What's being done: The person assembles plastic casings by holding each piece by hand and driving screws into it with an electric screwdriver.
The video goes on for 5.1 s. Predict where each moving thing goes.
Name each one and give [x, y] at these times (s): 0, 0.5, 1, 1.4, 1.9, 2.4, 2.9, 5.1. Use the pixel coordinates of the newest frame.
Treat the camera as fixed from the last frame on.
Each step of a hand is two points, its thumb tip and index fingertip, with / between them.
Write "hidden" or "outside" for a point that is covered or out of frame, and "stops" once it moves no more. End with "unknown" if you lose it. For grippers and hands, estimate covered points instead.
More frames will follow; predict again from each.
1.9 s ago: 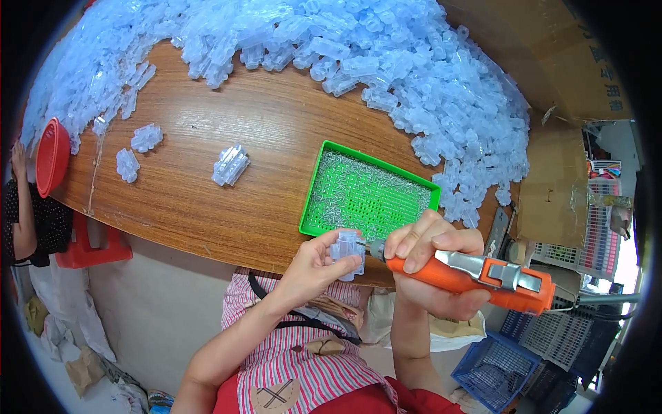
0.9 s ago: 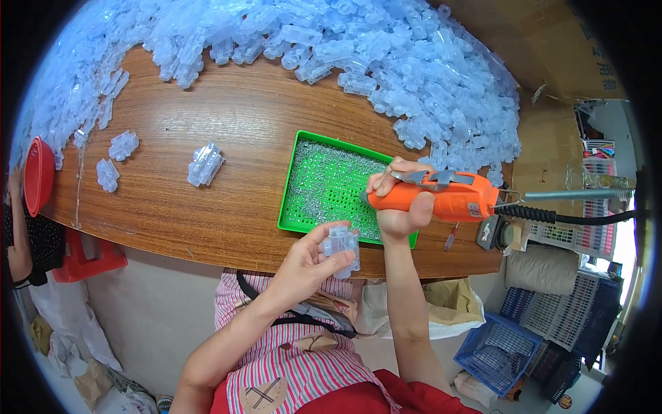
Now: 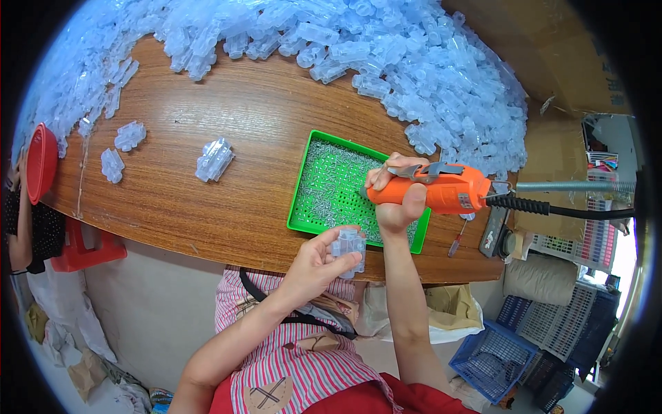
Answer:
orange electric screwdriver: [429, 189] [466, 285] [450, 291] [452, 310] [460, 181] [480, 86] stops
translucent blue plastic casing: [349, 252] [349, 251] [348, 255] [343, 258] [321, 230] [343, 237] [323, 239] hidden
left hand: [356, 254]/[358, 229] [358, 255]/[360, 230] [356, 261]/[359, 234] [354, 268]/[357, 241] [315, 216]/[334, 199] [324, 248]/[337, 191] [280, 205]/[322, 217] unknown
right hand: [423, 192]/[396, 161] [481, 321]/[436, 241] [441, 322]/[403, 250] [412, 286]/[405, 266] [443, 171]/[442, 148] [401, 255]/[431, 216] [329, 258]/[353, 215] [542, 391]/[537, 372]

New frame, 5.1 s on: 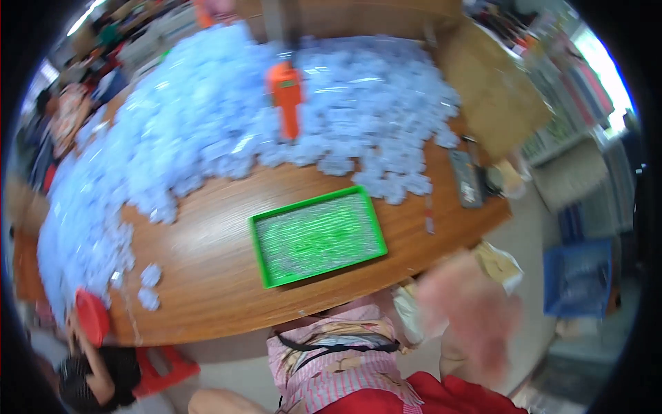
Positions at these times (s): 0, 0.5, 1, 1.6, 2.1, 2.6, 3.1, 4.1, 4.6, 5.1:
orange electric screwdriver: [287, 100] [287, 100] [287, 100] [287, 100] [287, 100] [287, 100] [320, 215] [316, 266] [294, 243] [291, 252]
translucent blue plastic casing: [151, 275] [152, 276] [179, 262] [290, 297] [296, 338] [318, 325] stops
green plastic tray of screws: [319, 236] [319, 236] [319, 236] [319, 236] [317, 238] [305, 246] stops
left hand: outside [154, 285]/[136, 273] [183, 272]/[162, 257] [292, 310]/[281, 292] [287, 341]/[293, 333] [311, 328]/[319, 319] [313, 325]/[320, 319] [317, 328]/[323, 321] stops
right hand: [488, 351]/[452, 330] outside [454, 221]/[436, 242] [307, 264]/[301, 255] [332, 280]/[331, 275] [343, 220]/[366, 174] [316, 219]/[303, 189] [353, 275]/[314, 244] [310, 243]/[284, 236] [307, 250]/[283, 243]

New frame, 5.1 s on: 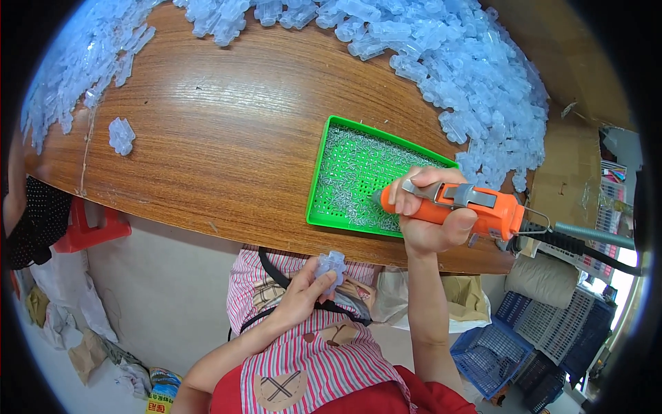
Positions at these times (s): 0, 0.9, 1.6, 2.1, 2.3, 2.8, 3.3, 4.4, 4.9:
orange electric screwdriver: [452, 206] [459, 286] [407, 309] [390, 317] [455, 285] [462, 210] [459, 214] [403, 309] [410, 303]
right hand: [481, 223]/[418, 177] [484, 341]/[438, 274] [411, 360]/[373, 294] [375, 363]/[353, 298] [484, 344]/[439, 270] [486, 232]/[439, 188] [490, 236]/[434, 192] [404, 358]/[368, 294] [407, 358]/[374, 291]

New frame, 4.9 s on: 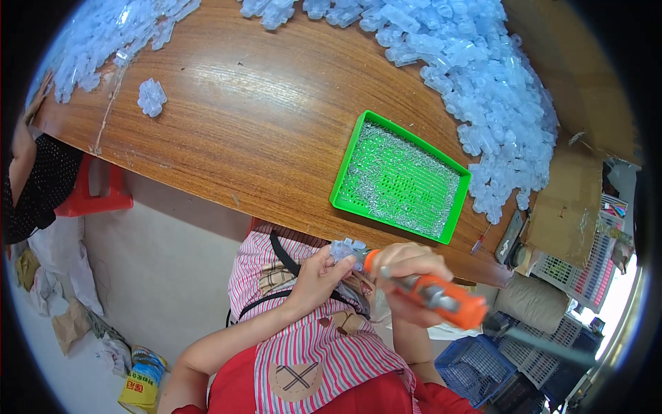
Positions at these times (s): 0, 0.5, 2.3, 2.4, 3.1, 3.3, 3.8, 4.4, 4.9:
orange electric screwdriver: [426, 288] [481, 212] [426, 288] [423, 289] [457, 273] [508, 244] [506, 225] [502, 234] [488, 212]
translucent blue plastic casing: [349, 253] [341, 262] [347, 256] [347, 256] [347, 259] [346, 260] [261, 144] [245, 140] [245, 140]
translucent blue plastic casing: [151, 97] [151, 97] [151, 97] [151, 97] [151, 97] [151, 97] [151, 97] [150, 105] [325, 270]
left hand: [349, 258]/[352, 250] [338, 271]/[334, 258] [351, 262]/[356, 256] [351, 263]/[355, 256] [351, 268]/[357, 258] [346, 277]/[350, 242] [264, 149]/[254, 137] [156, 90]/[141, 104] [332, 270]/[334, 256]
right hand: [423, 338]/[396, 272] [502, 227]/[464, 184] [431, 336]/[398, 267] [428, 337]/[396, 268] [483, 321]/[441, 249] [541, 269]/[502, 213] [529, 230]/[501, 198] [521, 240]/[491, 206] [509, 225]/[469, 183]

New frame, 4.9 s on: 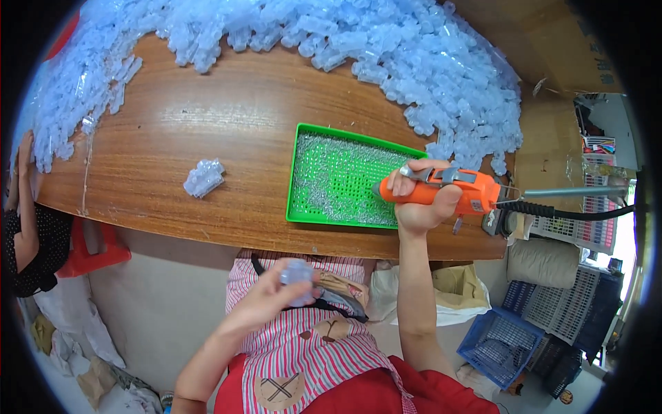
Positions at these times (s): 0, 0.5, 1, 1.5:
orange electric screwdriver: [440, 189] [433, 187] [446, 231] [385, 285]
translucent blue plastic casing: [298, 282] [314, 274] [316, 268] [319, 266]
left hand: [303, 281]/[305, 267] [322, 278]/[325, 267] [323, 268]/[327, 261] [324, 268]/[328, 259]
right hand: [463, 196]/[415, 165] [456, 192]/[410, 164] [491, 269]/[435, 207] [390, 328]/[359, 267]

